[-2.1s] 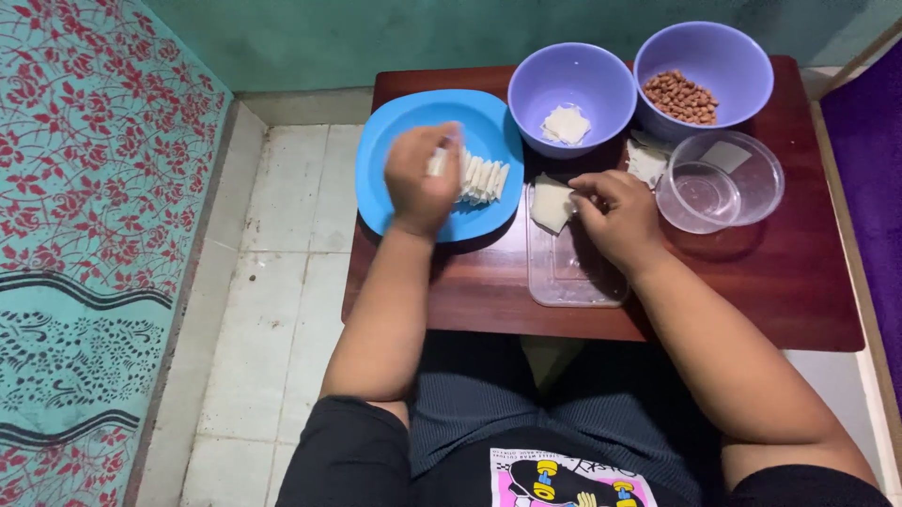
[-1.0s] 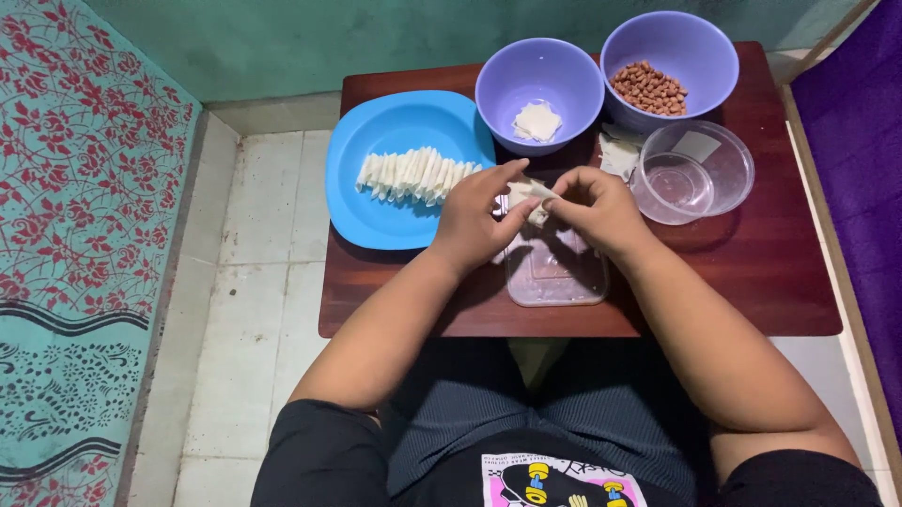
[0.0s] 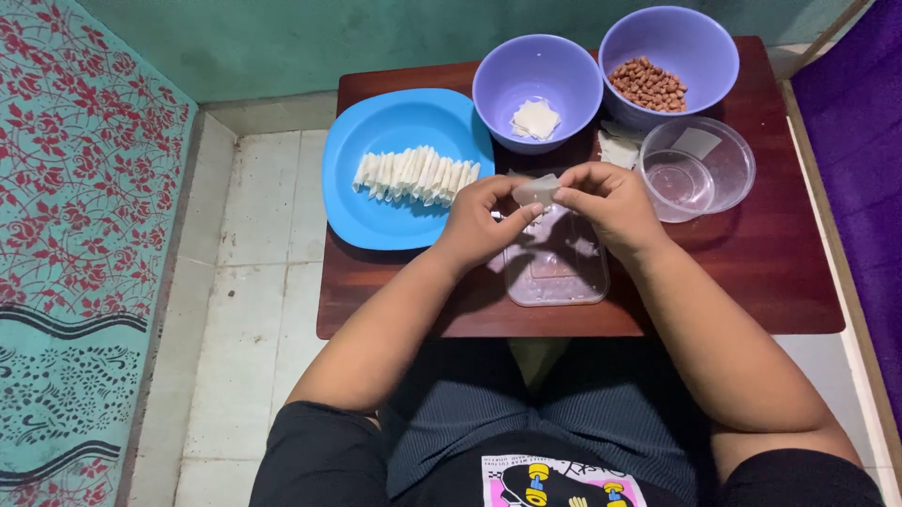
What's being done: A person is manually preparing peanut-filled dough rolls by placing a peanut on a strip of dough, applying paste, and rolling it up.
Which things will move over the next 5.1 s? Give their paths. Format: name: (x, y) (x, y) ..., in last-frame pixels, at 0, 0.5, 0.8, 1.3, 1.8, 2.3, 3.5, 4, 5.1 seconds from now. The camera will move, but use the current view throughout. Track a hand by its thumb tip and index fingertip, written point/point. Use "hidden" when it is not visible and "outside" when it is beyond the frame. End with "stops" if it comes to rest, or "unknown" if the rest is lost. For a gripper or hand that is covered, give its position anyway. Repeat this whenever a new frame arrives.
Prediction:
small brown peanut: hidden hidden hidden hidden hidden (572, 185) hidden (538, 208) (541, 216)
left hand: (538, 209)/(534, 191) (531, 206)/(529, 196) (528, 198)/(526, 190) (526, 203)/(515, 161) (514, 184)/(515, 170) (510, 186)/(513, 174) (526, 200)/(529, 199) (528, 207)/(530, 204) (538, 216)/(537, 185)
right hand: (556, 199)/(560, 185) (556, 201)/(561, 176) (551, 209)/(548, 191) (551, 193)/(551, 200) (596, 185)/(592, 176) (581, 202)/(579, 200) (542, 202)/(540, 204) (543, 211)/(543, 207) (548, 207)/(548, 212)

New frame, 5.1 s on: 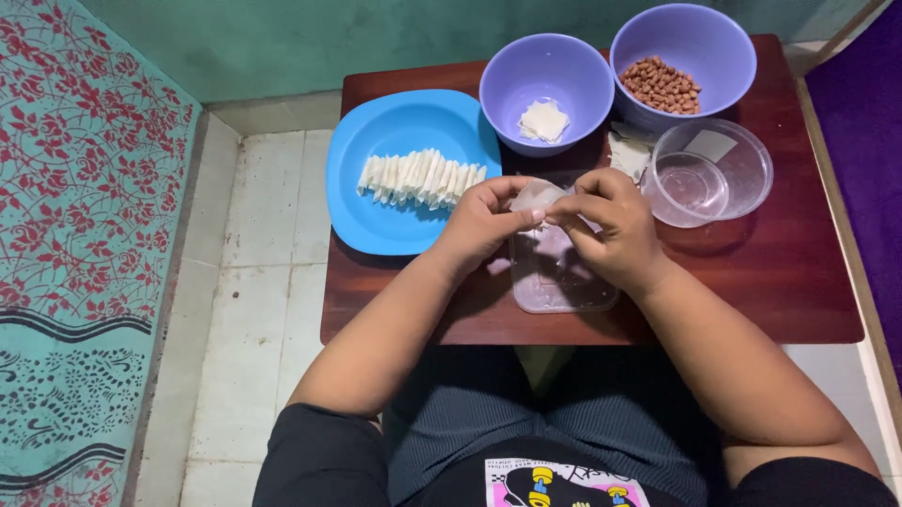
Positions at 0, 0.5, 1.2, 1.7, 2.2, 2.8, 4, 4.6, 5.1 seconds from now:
left hand: (543, 217)/(542, 185) (538, 212)/(541, 184) (528, 209)/(538, 178) (532, 217)/(538, 175) (532, 214)/(543, 173) (531, 214)/(536, 171) (545, 229)/(546, 175) (539, 210)/(538, 165) (549, 202)/(544, 189)
right hand: (552, 207)/(553, 213) (545, 211)/(551, 216) (544, 212)/(547, 216) (549, 214)/(551, 215) (550, 214)/(561, 211) (554, 214)/(560, 211) (549, 214)/(558, 191) (548, 219)/(548, 206) (555, 207)/(554, 198)

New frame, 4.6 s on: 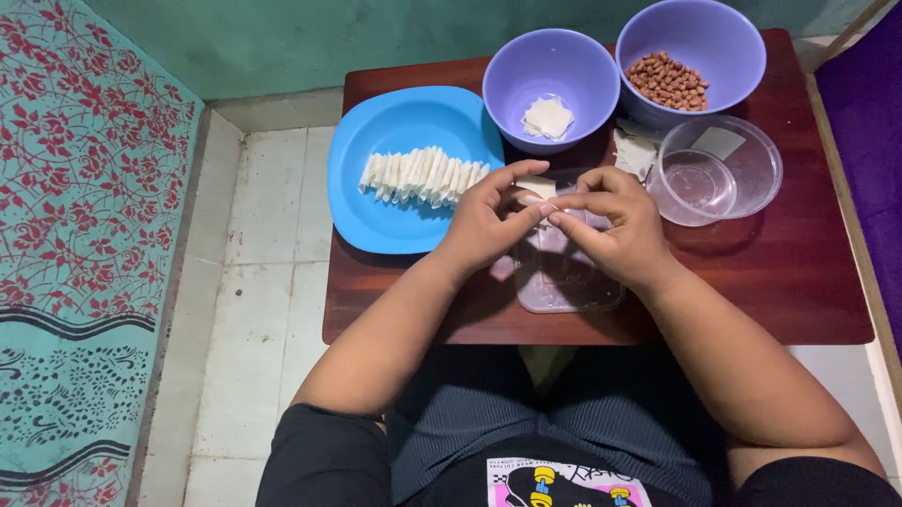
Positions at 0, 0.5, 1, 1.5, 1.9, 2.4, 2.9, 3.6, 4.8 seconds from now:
thin white dough wrapper: (548, 208) (545, 194) (546, 190) (548, 196) (541, 194) (542, 193) (539, 193) (549, 190) (552, 204)
left hand: (542, 208)/(541, 164) (552, 200)/(547, 188) (538, 200)/(548, 192) (537, 205)/(538, 164) (540, 207)/(533, 152) (535, 204)/(530, 154) (531, 203)/(523, 155) (543, 201)/(532, 149) (560, 220)/(557, 195)
right hand: (552, 217)/(552, 204) (558, 205)/(557, 196) (677, 135)/(694, 144) (618, 196)/(599, 189) (566, 229)/(562, 170) (569, 228)/(561, 178) (585, 221)/(561, 178) (565, 204)/(563, 185) (563, 214)/(566, 207)

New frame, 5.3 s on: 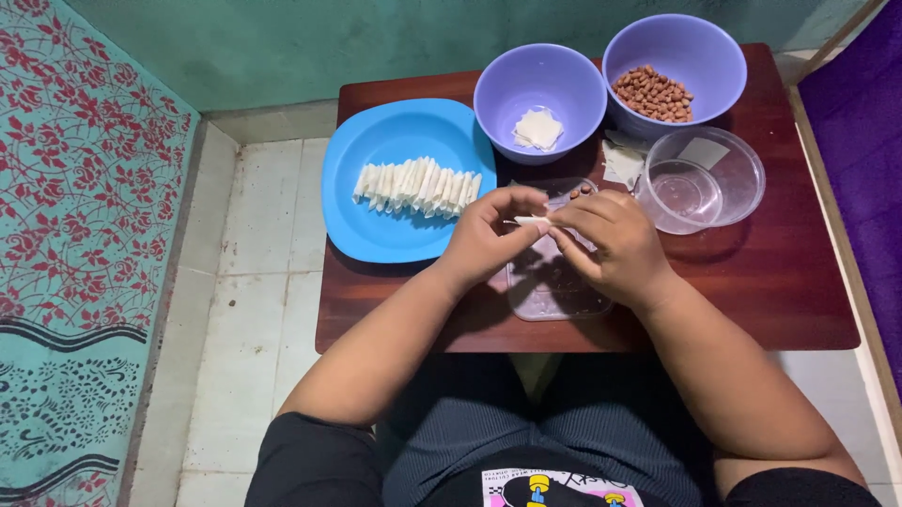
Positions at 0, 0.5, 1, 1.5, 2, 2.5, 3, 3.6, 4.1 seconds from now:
thin white dough wrapper: (533, 221) (538, 220) (542, 214) (554, 210) (547, 206) (541, 206) (398, 143) (406, 166) hidden
left hand: (543, 230)/(543, 200) (543, 231)/(541, 210) (533, 229)/(535, 214) (538, 224)/(537, 210) (542, 225)/(542, 201) (539, 223)/(535, 205) (398, 158)/(394, 142) (401, 177)/(399, 175) (393, 182)/(399, 181)
right hand: (555, 225)/(551, 218) (556, 222)/(554, 218) (559, 212)/(568, 198) (554, 225)/(558, 222) (552, 227)/(548, 219) (543, 222)/(546, 214) (537, 220)/(537, 208) stops

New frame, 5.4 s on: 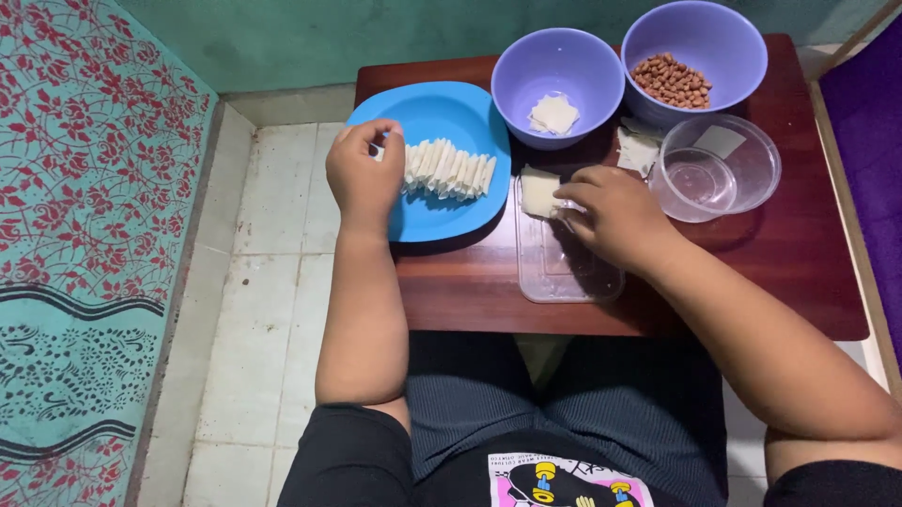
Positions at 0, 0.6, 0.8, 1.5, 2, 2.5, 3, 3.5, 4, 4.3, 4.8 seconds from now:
thin white dough wrapper: (540, 193) (544, 192) (559, 183) (560, 174) (567, 180) (574, 183) (572, 180) (567, 182) stops
left hand: (395, 138)/(396, 130) (535, 185)/(539, 166) (546, 201)/(550, 155) (544, 172)/(550, 165) (550, 184)/(553, 169) (559, 183)/(561, 175) (563, 191)/(564, 172) (560, 192)/(565, 174) (560, 198)/(564, 169) stops
right hand: (566, 215)/(559, 197) (559, 197)/(557, 192) (583, 178)/(575, 184) (601, 195)/(591, 178) (586, 192)/(595, 183) (573, 196)/(575, 189) stops

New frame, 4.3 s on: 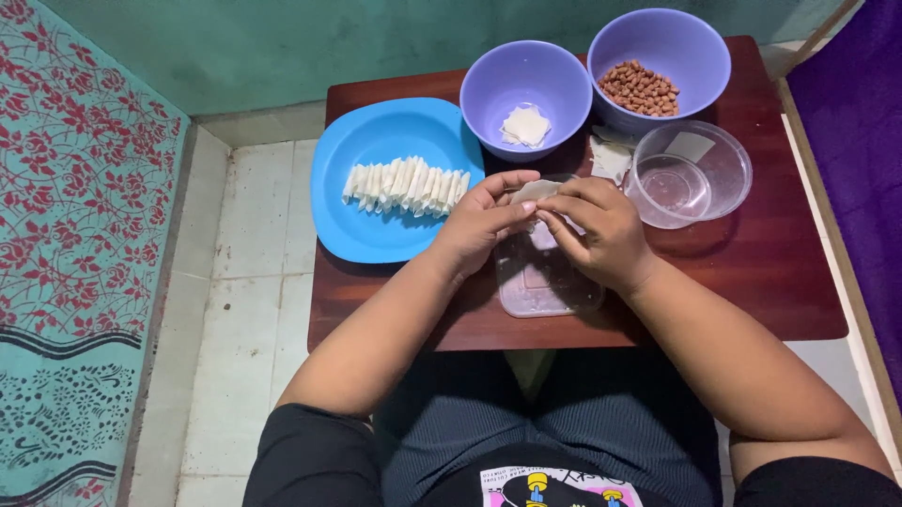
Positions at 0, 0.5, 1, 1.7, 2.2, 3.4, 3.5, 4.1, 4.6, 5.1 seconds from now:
thin white dough wrapper: (537, 193) (534, 193) (539, 199) (541, 197) (540, 200) (536, 211) (535, 214) (536, 199) stops
left hand: (533, 207)/(534, 176) (534, 207)/(533, 173) (534, 211)/(533, 184) (535, 206)/(536, 183) (540, 211)/(539, 197) (541, 226)/(541, 207) (541, 230)/(541, 212) (534, 207)/(537, 199) (526, 204)/(535, 199) (526, 198)/(532, 190)
right hand: (546, 208)/(543, 204) (546, 207)/(542, 201) (546, 209)/(548, 209) (542, 208)/(546, 208) (547, 205)/(547, 205) (551, 206)/(556, 210) (551, 206)/(556, 210) (547, 210)/(548, 205) (632, 171)/(666, 187) (546, 237)/(548, 187)

